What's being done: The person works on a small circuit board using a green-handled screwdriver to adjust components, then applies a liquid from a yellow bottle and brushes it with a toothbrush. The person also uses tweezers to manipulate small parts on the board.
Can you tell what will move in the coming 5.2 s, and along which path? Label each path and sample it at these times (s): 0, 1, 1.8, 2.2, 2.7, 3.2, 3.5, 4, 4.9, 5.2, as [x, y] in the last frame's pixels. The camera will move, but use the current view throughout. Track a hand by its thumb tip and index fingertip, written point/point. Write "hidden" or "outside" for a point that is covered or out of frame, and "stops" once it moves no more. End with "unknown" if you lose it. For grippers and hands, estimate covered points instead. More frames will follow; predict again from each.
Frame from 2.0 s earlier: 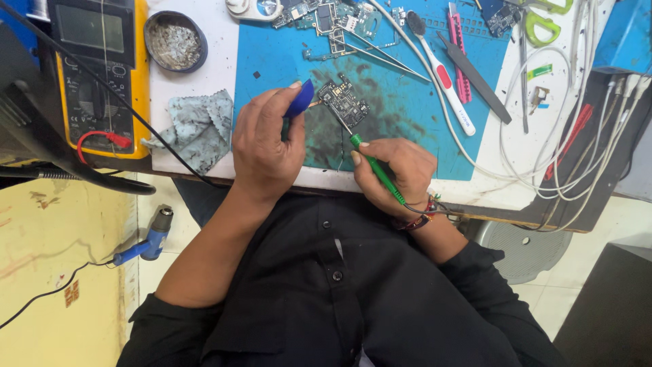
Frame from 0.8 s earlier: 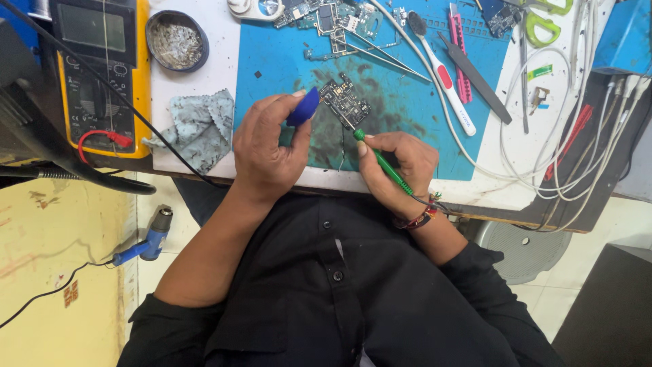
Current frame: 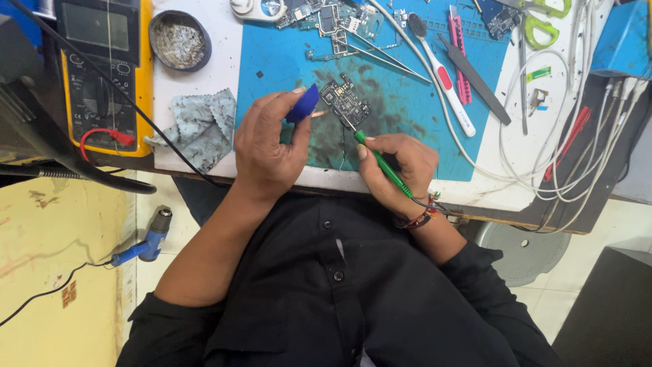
blue desoldering wick spool: [304, 105] [299, 94] [287, 106] [289, 107] [292, 111] stops
left hand: [308, 113]/[298, 90] [302, 106]/[292, 81] [303, 116]/[282, 96] [303, 119]/[282, 100] [305, 125]/[286, 105] stops

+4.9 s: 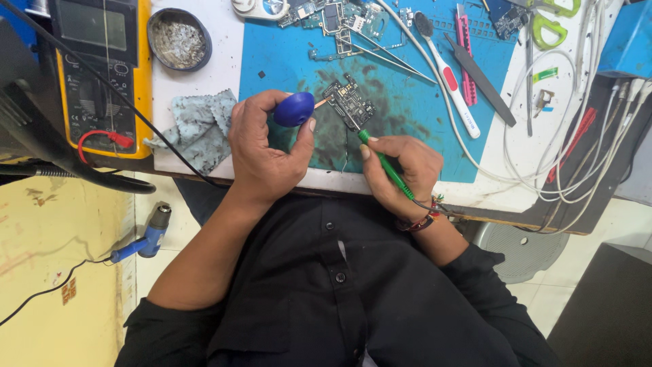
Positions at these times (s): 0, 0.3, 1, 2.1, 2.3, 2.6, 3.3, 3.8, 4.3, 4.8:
left hand: [308, 122]/[289, 102] [309, 122]/[290, 102] [307, 120]/[288, 95] [323, 124]/[318, 117] [323, 123]/[316, 115] [321, 119]/[313, 113] [321, 119]/[312, 115] [322, 119]/[312, 114] [323, 120]/[318, 108] [323, 120]/[317, 107]

